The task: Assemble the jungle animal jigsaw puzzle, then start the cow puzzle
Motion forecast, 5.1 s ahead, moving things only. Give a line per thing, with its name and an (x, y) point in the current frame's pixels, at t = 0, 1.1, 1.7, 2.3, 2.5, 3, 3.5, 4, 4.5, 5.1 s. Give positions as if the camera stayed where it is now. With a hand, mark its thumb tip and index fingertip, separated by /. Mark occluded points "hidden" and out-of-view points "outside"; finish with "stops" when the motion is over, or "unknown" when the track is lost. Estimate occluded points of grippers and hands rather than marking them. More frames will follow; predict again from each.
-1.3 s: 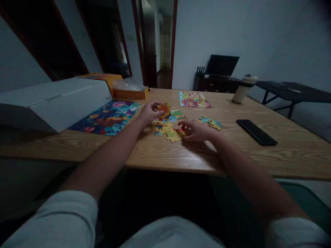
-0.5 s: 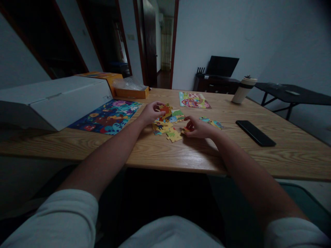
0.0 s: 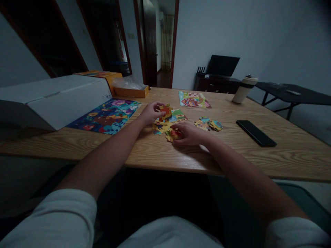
bunch of orange and yellow puzzle pieces: (165, 112) (173, 121) (176, 123) (203, 114) (205, 119) hidden hidden hidden hidden hidden
green and blue bunch of puzzle pieces: (176, 114) (176, 114) (176, 114) (176, 114) (176, 114) (176, 114) (171, 117) (169, 114) (171, 107) (174, 92)
left hand: (165, 115)/(165, 107) (173, 115)/(173, 112) (175, 122)/(178, 117) (165, 112)/(165, 110) (160, 121)/(159, 116) (162, 124)/(159, 120) (162, 127)/(161, 122) (159, 118)/(158, 115) (158, 117)/(158, 113) (165, 112)/(162, 104)
right hand: (174, 143)/(170, 129) (176, 125)/(175, 109) (173, 133)/(173, 112) (199, 121)/(200, 113) (202, 123)/(207, 118) (186, 104)/(187, 106) (181, 108)/(183, 112) (179, 112)/(179, 111) (179, 104)/(179, 102) (180, 96)/(181, 90)

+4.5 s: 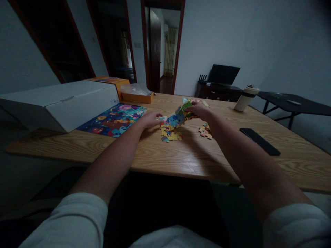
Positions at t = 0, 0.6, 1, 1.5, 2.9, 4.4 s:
green and blue bunch of puzzle pieces: (179, 114) (185, 101) (204, 113) (207, 112) (200, 115) (194, 121)
left hand: (164, 122)/(163, 118) (170, 118)/(168, 110) (178, 134)/(180, 127) (195, 124)/(195, 113) (194, 122)/(191, 119) (195, 126)/(193, 120)
right hand: (184, 111)/(185, 108) (186, 103)/(188, 98) (206, 115)/(206, 111) (210, 115)/(211, 110) (205, 120)/(201, 116) (194, 128)/(193, 128)

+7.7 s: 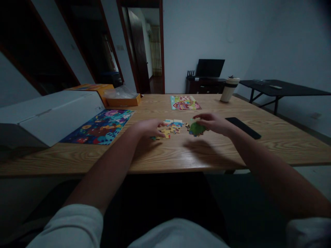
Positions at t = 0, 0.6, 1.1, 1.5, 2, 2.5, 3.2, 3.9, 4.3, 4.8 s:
green and blue bunch of puzzle pieces: (197, 128) (195, 140) stops
yellow and blue bunch of puzzle pieces: (163, 134) (162, 135) (164, 134) (164, 135) (164, 135) (141, 119) (163, 125) (174, 134) (175, 135) (180, 130)
pile of multicolored puzzle pieces: (204, 123) (204, 123) (204, 123) (204, 123) (204, 123) (204, 123) (204, 123) (199, 122) (196, 122) (195, 122)
left hand: (166, 137)/(168, 126) (160, 135)/(164, 125) (167, 140)/(169, 131) (167, 142)/(169, 130) (167, 143)/(167, 131) (152, 123)/(147, 119) (163, 132)/(164, 123) (174, 136)/(176, 131) (177, 141)/(179, 134) (181, 135)/(185, 128)
right hand: (194, 121)/(191, 120) (174, 130)/(172, 125) (178, 132)/(175, 123) (178, 132)/(177, 128) (174, 129)/(173, 121) (170, 131)/(170, 126) (176, 139)/(172, 128) (198, 126)/(199, 116) (194, 130)/(193, 121) (194, 129)/(194, 120)

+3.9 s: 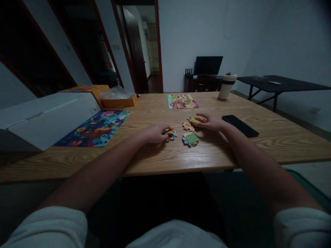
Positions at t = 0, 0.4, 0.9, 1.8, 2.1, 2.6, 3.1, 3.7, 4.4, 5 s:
green and blue bunch of puzzle pieces: (191, 139) (191, 139) (191, 139) (192, 139) (188, 136) (181, 125) (177, 114) stops
yellow and blue bunch of puzzle pieces: (170, 134) (171, 136) (176, 130) (173, 127) hidden hidden hidden (164, 114) stops
pile of multicolored puzzle pieces: (195, 122) (192, 122) (192, 122) (195, 122) (194, 120) (201, 122) (203, 119) (196, 122) stops
left hand: (170, 136)/(173, 131) (174, 142)/(176, 134) (178, 136)/(181, 128) (199, 150)/(196, 134) (191, 141)/(190, 130) (184, 129)/(183, 121) (180, 117)/(178, 111) (160, 112)/(160, 107) (169, 143)/(167, 143) (172, 141)/(172, 138)
right hand: (195, 126)/(196, 116) (191, 130)/(190, 120) (191, 128)/(191, 119) (194, 126)/(194, 120) (192, 124)/(192, 120) (210, 130)/(208, 116) (211, 128)/(208, 117) (199, 122)/(197, 121) (202, 122)/(198, 116) (207, 117)/(206, 120)

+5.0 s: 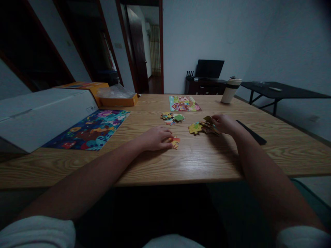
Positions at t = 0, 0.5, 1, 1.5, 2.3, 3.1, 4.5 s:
orange and yellow leaf-pattern puzzle piece: (174, 142) (174, 146) (175, 145) (175, 143) (175, 145) (174, 149) (174, 149)
orange and yellow corner puzzle piece: (209, 120) (169, 134) (164, 139) (186, 138) (184, 142) (185, 147) (185, 147)
yellow patterned edge puzzle piece: hidden hidden hidden hidden hidden (204, 125) (181, 137)
left hand: (174, 147)/(174, 143) (170, 135)/(173, 127) (159, 140)/(164, 133) (175, 148)/(176, 137) (172, 149)/(175, 145) (170, 151)/(177, 150) (174, 147)/(178, 143)
right hand: (211, 121)/(210, 124) (177, 146)/(166, 139) (179, 151)/(177, 144) (185, 135)/(181, 131) (185, 147)/(183, 145) (205, 130)/(203, 121) (188, 142)/(182, 142)

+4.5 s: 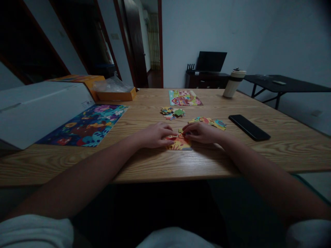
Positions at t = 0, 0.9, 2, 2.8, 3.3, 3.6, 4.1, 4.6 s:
red lion mane puzzle piece: hidden (205, 122) (171, 132) stops
orange-red puzzle piece: hidden hidden hidden hidden hidden hidden (209, 122) (210, 109)
left hand: (174, 143)/(178, 139) (173, 142)/(178, 133) (170, 136)/(172, 135) (171, 136)/(171, 135) (171, 145)/(174, 135) (170, 149)/(174, 136) (171, 145)/(175, 133) (167, 128)/(170, 119)
right hand: (189, 137)/(182, 138) (207, 128)/(202, 120) (184, 132)/(177, 132) (183, 137)/(177, 138) (211, 110)/(205, 106) (217, 111)/(214, 108) (208, 130)/(205, 124) (206, 114)/(208, 103)

